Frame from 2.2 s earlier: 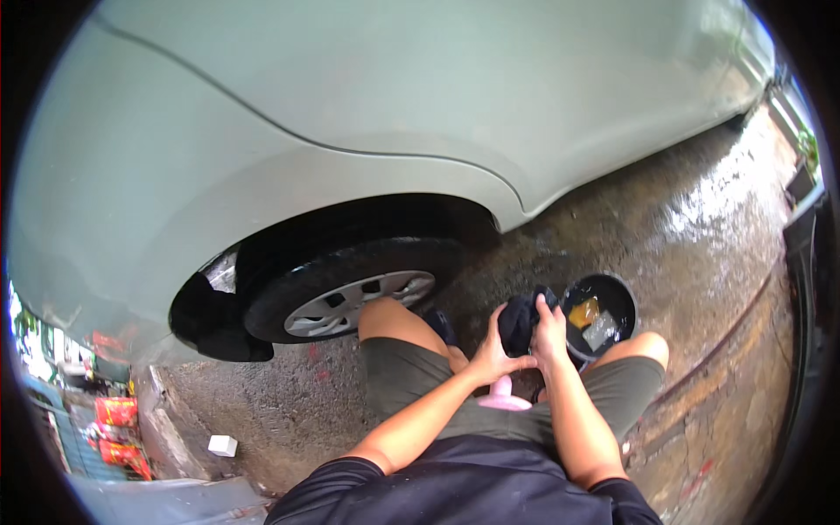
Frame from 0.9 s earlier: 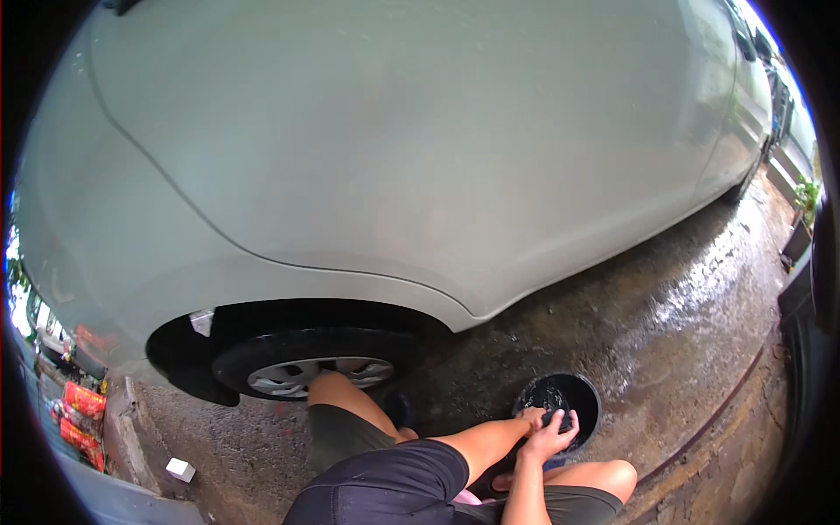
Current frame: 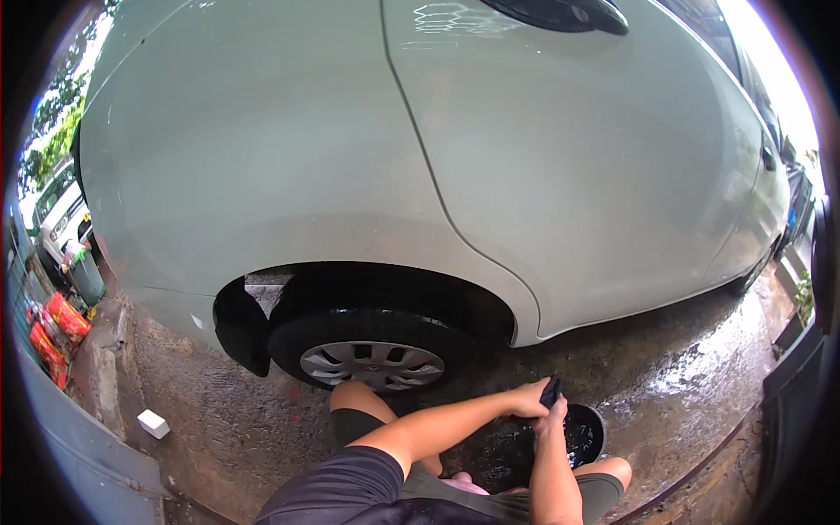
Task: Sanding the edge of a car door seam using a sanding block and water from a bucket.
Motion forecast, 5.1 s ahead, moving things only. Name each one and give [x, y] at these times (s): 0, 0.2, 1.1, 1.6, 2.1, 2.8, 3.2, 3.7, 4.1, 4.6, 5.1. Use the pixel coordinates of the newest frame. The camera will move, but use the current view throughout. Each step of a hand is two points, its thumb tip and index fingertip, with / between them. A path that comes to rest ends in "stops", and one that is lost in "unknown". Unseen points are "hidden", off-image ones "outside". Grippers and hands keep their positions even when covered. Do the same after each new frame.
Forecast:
black sandpaper-wrapped sanding block: [551, 391] [544, 393] [510, 123] [456, 42] [438, 27] [433, 58] [435, 42] [430, 55] [432, 22] [440, 59] [429, 40]
dark wet cloth: [542, 406] [532, 412] [463, 410] [465, 408] [458, 414] [459, 417] [462, 424] [465, 419] [467, 416] [468, 414] [474, 410]
left hand: [545, 414]/[554, 385] [540, 417]/[543, 378] [477, 402]/[469, 379] [477, 402]/[471, 378] [472, 406]/[465, 382] [472, 413]/[467, 388] [474, 420]/[474, 396] unknown
right hand: [557, 388]/[544, 381] [550, 394]/[539, 386] [485, 120]/[497, 103] [423, 37]/[451, 33] [407, 22]/[433, 33] [407, 41]/[436, 47] [408, 34]/[438, 40] [408, 41]/[435, 48] [403, 17]/[435, 22] [431, 54]/[433, 48] [408, 41]/[426, 33]

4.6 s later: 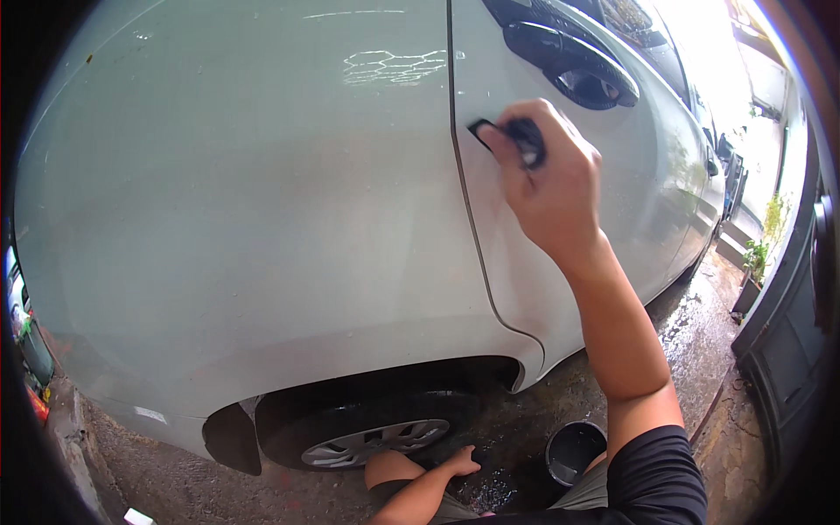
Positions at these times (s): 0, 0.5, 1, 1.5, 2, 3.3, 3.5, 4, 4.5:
black sandpaper-wrapped sanding block: [514, 139] [495, 111] [493, 86] [494, 116] outside [528, 150] [592, 187] [537, 128] [491, 153]
dark wet cloth: [475, 459] [479, 454] [475, 458] [474, 458] [478, 458] [482, 463] [478, 468] [498, 456] [506, 458]
left hand: [479, 467]/[472, 446] [483, 462]/[476, 440] [481, 464]/[475, 442] [478, 467]/[474, 445] [480, 467]/[476, 445] [487, 473]/[481, 450] [487, 476]/[481, 458] [499, 467]/[491, 445] [507, 465]/[501, 444]
right hand: [500, 130]/[510, 126] [468, 108]/[491, 102] [466, 79]/[492, 78] [467, 109]/[492, 109] [458, 4]/outside [506, 132]/[526, 143] [573, 161]/[580, 177] [505, 116]/[524, 118] [448, 143]/[487, 145]

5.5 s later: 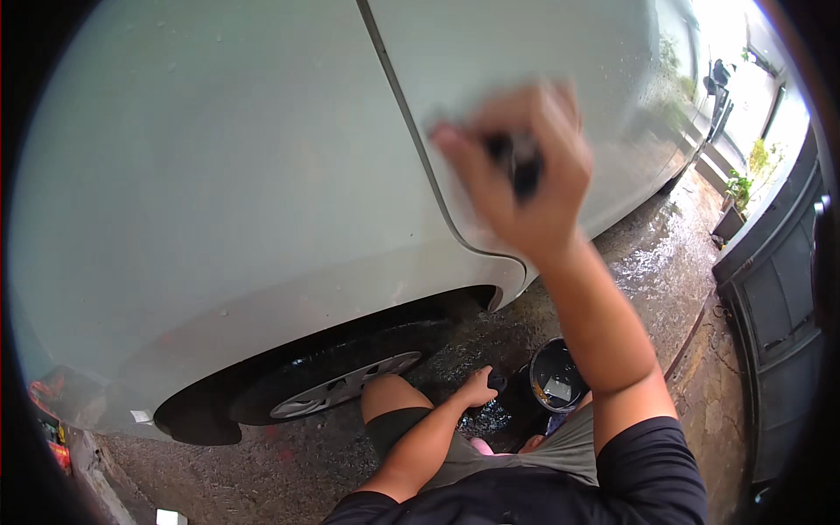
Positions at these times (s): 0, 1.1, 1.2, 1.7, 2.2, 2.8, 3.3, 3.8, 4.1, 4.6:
black sandpaper-wrapped sanding block: [509, 157] [458, 23] [487, 129] [475, 143] [475, 36] [504, 250] [504, 149] outside [600, 14] outside
right hand: [436, 137]/[477, 138] [398, 36]/[449, 40] [422, 111]/[466, 118] [411, 108]/[455, 118] [402, 54]/[451, 61] [458, 203]/[486, 212] [435, 104]/[478, 120] outside outside outside

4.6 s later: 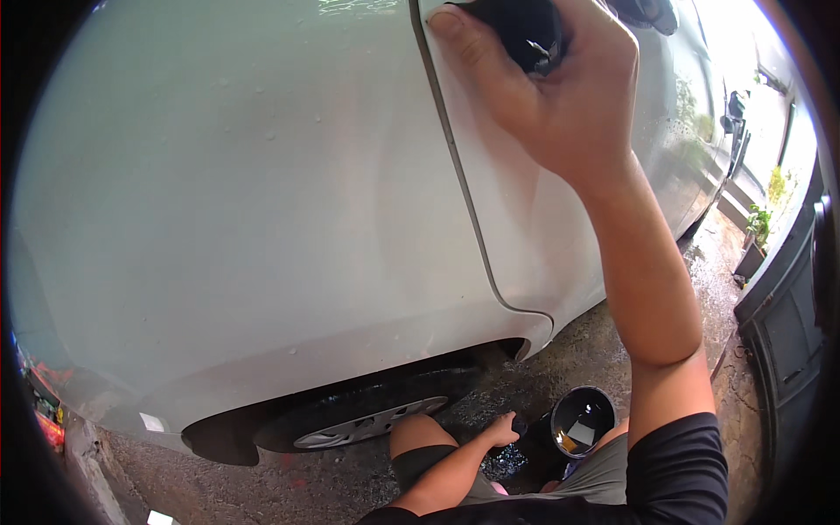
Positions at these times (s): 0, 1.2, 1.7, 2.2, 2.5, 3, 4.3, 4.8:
black sandpaper-wrapped sanding block: [520, 29] [578, 72] [552, 62] [532, 108] [533, 129] [523, 98] [579, 438] [571, 455]
dark wet cloth: [518, 425] [519, 425] [520, 424] [523, 425] [523, 425] [521, 425] [492, 118] [426, 64]
left hand: [515, 433]/[513, 416] [516, 436]/[515, 417] [517, 434]/[516, 417] [520, 434]/[518, 417] [517, 432]/[517, 416] [517, 434]/[516, 416] [498, 166]/[521, 99] [458, 137]/[493, 71]
right hand: [464, 32]/[506, 39] [506, 48]/[538, 61] [478, 39]/[505, 48] [463, 89]/[504, 90] [462, 97]/[499, 98] [464, 79]/[507, 98] [571, 430]/[574, 438] [563, 450]/[567, 454]

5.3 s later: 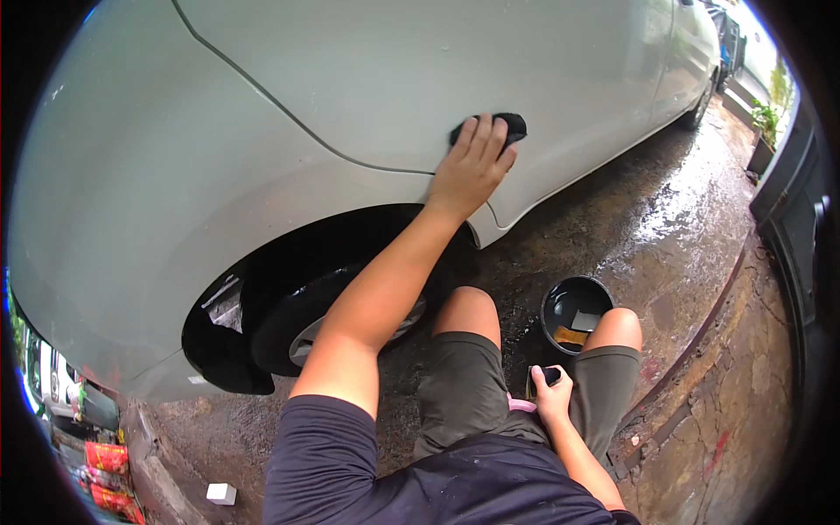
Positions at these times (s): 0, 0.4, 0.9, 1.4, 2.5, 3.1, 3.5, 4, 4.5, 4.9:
black sandpaper-wrapped sanding block: [545, 378] [561, 368] [580, 329] [580, 333] [563, 322] [466, 167] [460, 170] [431, 170] [425, 169] [437, 176]
dark wet cloth: [492, 130] [562, 237] [561, 323] hidden hidden hidden hidden hidden hidden hidden
left hand: [498, 157]/[513, 142] [568, 243]/[558, 226] [552, 332]/[548, 315] [408, 431]/[395, 439] [439, 216]/[421, 155] [495, 268]/[489, 241] [503, 266]/[497, 252] [498, 279]/[491, 267] [505, 284]/[499, 277] [506, 292]/[502, 282]
right hand: [537, 367]/[541, 377] [556, 359]/[559, 358] [581, 331]/[587, 322] [585, 331]/[589, 327] [554, 318]/[562, 313] [438, 161]/[449, 150] [428, 156]/[443, 149] [402, 154]/[416, 153] [392, 153]/[409, 153] [411, 158]/[426, 156]

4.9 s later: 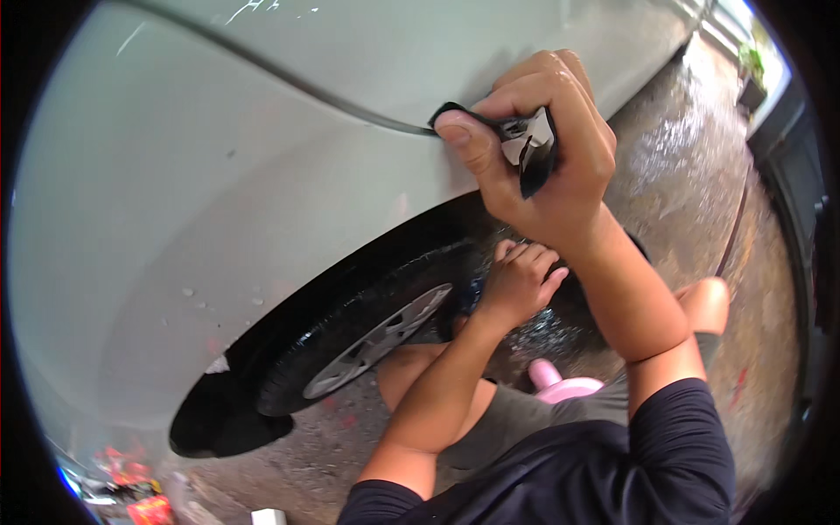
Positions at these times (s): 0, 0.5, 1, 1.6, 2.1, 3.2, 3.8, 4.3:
black sandpaper-wrapped sanding block: [522, 143] [628, 208] [525, 138] [508, 135] [470, 137] [568, 123] [530, 140] [469, 148]
left hand: [564, 274]/[557, 262] [575, 295]/[568, 283] [544, 262]/[532, 252] [554, 257]/[542, 249] [560, 256]/[552, 241] [499, 269]/[473, 206] [402, 232]/[372, 130] unknown
right hand: [458, 109]/[499, 104] [607, 189]/[616, 195] [453, 110]/[491, 102] [431, 104]/[475, 92] [389, 104]/[445, 90] [505, 114]/[541, 108] [477, 126]/[520, 123] [418, 129]/[470, 118]

